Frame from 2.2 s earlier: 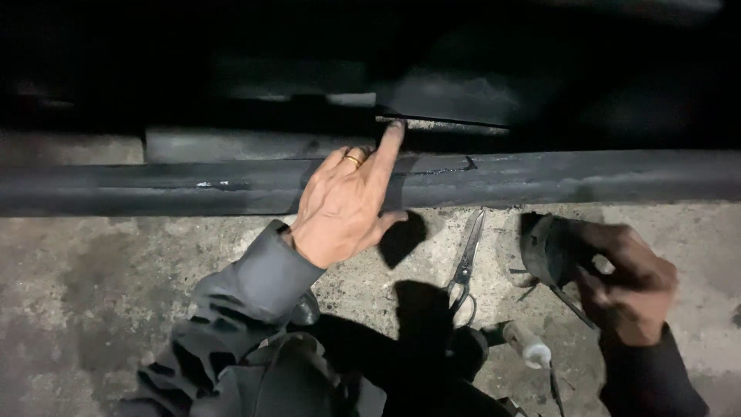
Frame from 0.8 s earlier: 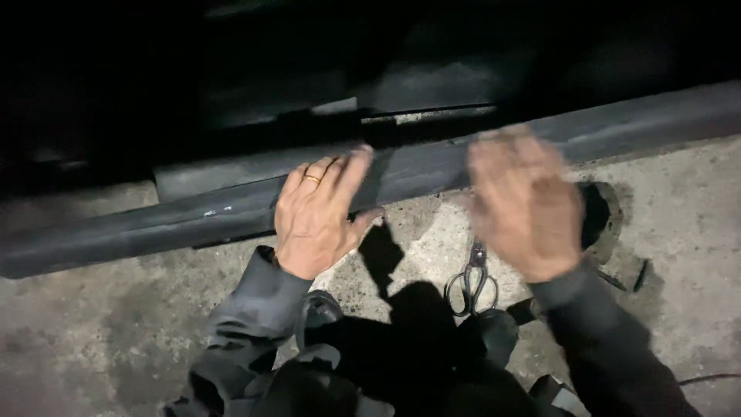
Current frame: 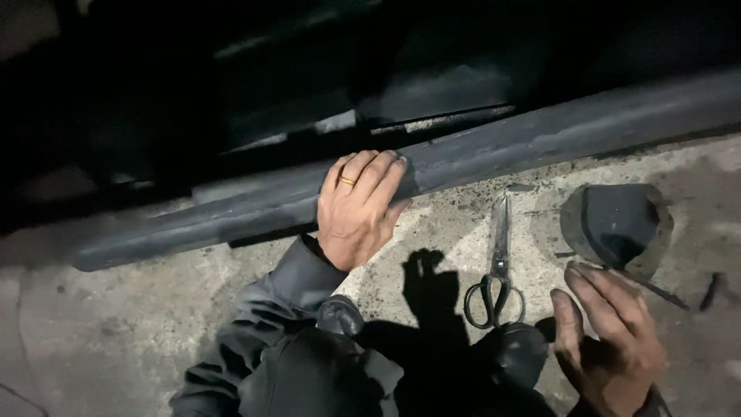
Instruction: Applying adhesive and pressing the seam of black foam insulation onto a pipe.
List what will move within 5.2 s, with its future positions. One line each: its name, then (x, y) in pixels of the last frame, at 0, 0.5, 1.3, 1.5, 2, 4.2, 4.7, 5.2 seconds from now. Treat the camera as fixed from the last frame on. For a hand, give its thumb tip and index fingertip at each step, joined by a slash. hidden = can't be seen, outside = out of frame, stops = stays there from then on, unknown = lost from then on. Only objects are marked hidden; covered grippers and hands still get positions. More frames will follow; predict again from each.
small dark sandpaper piece: (404, 181) (395, 179) (386, 180) (385, 179) (386, 177) hidden (410, 162) (397, 168)
left hand: (403, 205)/(403, 161) (406, 203)/(385, 158) (405, 201)/(378, 159) (405, 202)/(376, 156) (398, 203)/(376, 158) (401, 185)/(395, 145) (411, 187)/(406, 144) (416, 192)/(398, 147)
right hand: (554, 296)/(576, 279) (571, 298)/(588, 287) (572, 295)/(582, 282) (578, 303)/(592, 287) (573, 285)/(586, 278) (556, 252)/(556, 247) (533, 257)/(538, 244) (534, 264)/(540, 254)

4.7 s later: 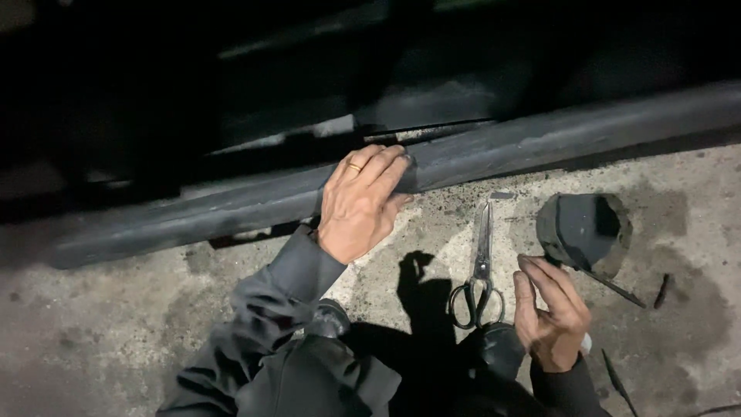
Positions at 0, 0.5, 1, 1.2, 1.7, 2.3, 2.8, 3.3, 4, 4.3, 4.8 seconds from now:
small dark sandpaper piece: (406, 175) (393, 179) (394, 186) (396, 185) (405, 182) (417, 174) (470, 163) (461, 160) (364, 182) (370, 182) (377, 179)
left hand: (406, 200)/(404, 157) (411, 205)/(396, 159) (400, 215)/(389, 176) (402, 211)/(391, 174) (404, 206)/(405, 159) (413, 197)/(413, 155) (467, 187)/(478, 136) (465, 186)/(468, 122) (372, 202)/(354, 163) (377, 206)/(364, 160) (383, 207)/(376, 157)
right hand: (520, 273)/(525, 261) (521, 280)/(527, 270) (520, 284)/(527, 272) (516, 280)/(524, 270) (500, 280)/(505, 266) (502, 285)/(507, 270) (501, 286)/(504, 272) (493, 283)/(497, 269) (490, 289)/(493, 275) (481, 290)/(485, 278) (477, 290)/(482, 277)

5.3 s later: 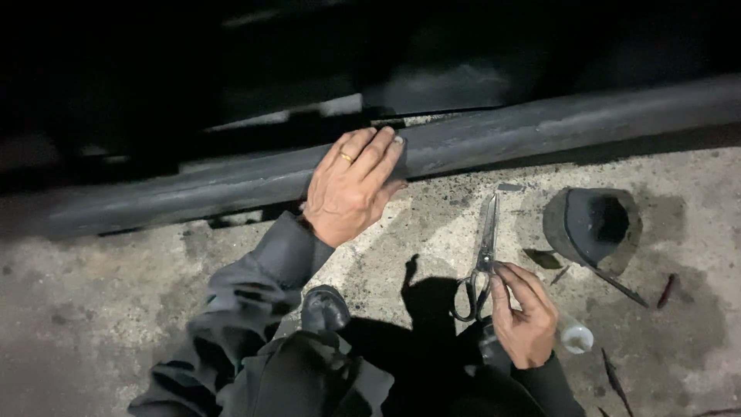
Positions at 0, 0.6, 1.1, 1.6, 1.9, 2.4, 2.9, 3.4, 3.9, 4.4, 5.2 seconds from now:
small dark sandpaper piece: (397, 164) (284, 177) (204, 195) (258, 200) (243, 202) (403, 166) (367, 179) (349, 177) (346, 174) (345, 169) (451, 163)
left hand: (398, 187)/(396, 142) (297, 194)/(277, 165) (240, 204)/(186, 175) (262, 209)/(244, 180) (278, 217)/(240, 184) (390, 198)/(391, 153) (372, 191)/(363, 161) (355, 187)/(339, 152) (358, 192)/(341, 152) (345, 171)/(346, 158) (423, 196)/(447, 156)
right hand: (497, 280)/(501, 267) (488, 280)/(497, 262) (492, 281)/(502, 266) (482, 283)/(491, 265) (475, 283)/(486, 263) (464, 281)/(474, 259) (473, 286)/(477, 273) (467, 288)/(471, 272) (462, 286)/(468, 271) (459, 287)/(464, 270) (451, 287)/(454, 272)

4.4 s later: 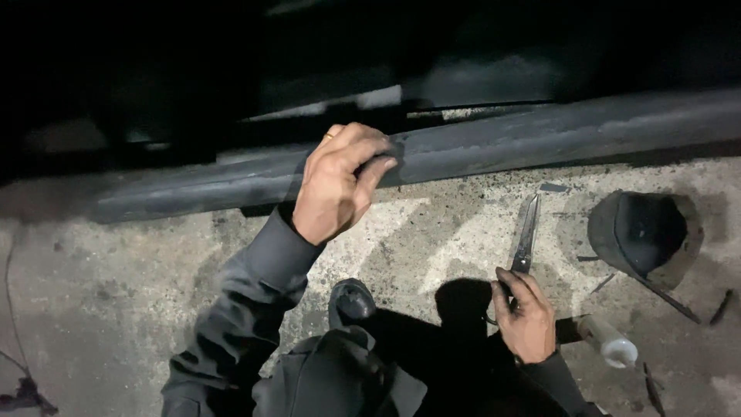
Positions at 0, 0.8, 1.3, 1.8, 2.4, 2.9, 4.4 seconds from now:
small dark sandpaper piece: (390, 160) (495, 155) (489, 159) (482, 164) (493, 165) (517, 162) (511, 151)
left hand: (390, 162)/(392, 149) (465, 188)/(491, 148) (475, 186)/(494, 133) (473, 191)/(482, 142) (477, 189)/(495, 146) (493, 188)/(527, 137) (491, 182)/(506, 134)
right hand: (496, 287)/(501, 270) (487, 287)/(490, 271) (488, 289)/(491, 274) (487, 289)/(490, 273) (491, 287)/(495, 272) (484, 289)/(489, 272) (511, 322)/(516, 305)

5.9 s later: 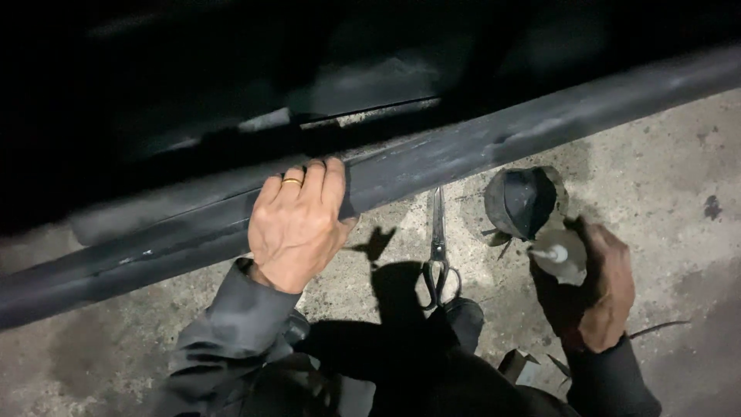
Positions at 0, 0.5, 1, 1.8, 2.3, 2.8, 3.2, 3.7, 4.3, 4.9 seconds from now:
translucent glue bottle with thin nozzle: (560, 255) (508, 227) (501, 221) (445, 234) (418, 233) (422, 240) (437, 237) (505, 226) (496, 227) (498, 226)
small dark sandpaper piece: (348, 191) (348, 191) (350, 193) hidden hidden hidden (308, 263) (278, 178) (278, 212) (279, 213)
left hand: (346, 220)/(334, 158) (345, 217)/(332, 160) (348, 219)/(335, 159) (386, 222)/(380, 180) (332, 218)/(328, 203) unknown
right hand: (530, 255)/(585, 217) (493, 241)/(516, 191) (486, 235)/(505, 178) (423, 254)/(448, 198) (419, 257)/(434, 199) (422, 267)/(436, 211) (434, 259)/(446, 207) (489, 239)/(526, 190) (498, 245)/(507, 211) (514, 241)/(516, 213)

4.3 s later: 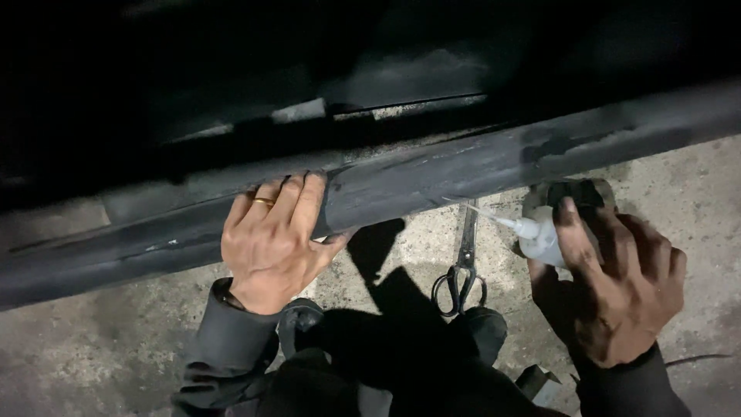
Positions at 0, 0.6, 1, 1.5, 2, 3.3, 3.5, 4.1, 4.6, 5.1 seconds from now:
translucent glue bottle with thin nozzle: (549, 237) (550, 236) (549, 239) (554, 237) (566, 237) (560, 231) stops
small dark sandpaper piece: (323, 206) (323, 207) (323, 208) (320, 208) (321, 206) (319, 211) (316, 213) (312, 213) stops
right hand: (550, 257)/(567, 224) (565, 253)/(576, 226) (543, 251)/(564, 213) (580, 253)/(584, 218) (598, 231)/(589, 210) (601, 232)/(585, 207) (606, 238)/(602, 203) (577, 249)/(584, 215) (603, 229)/(590, 195) (594, 239)/(597, 208)

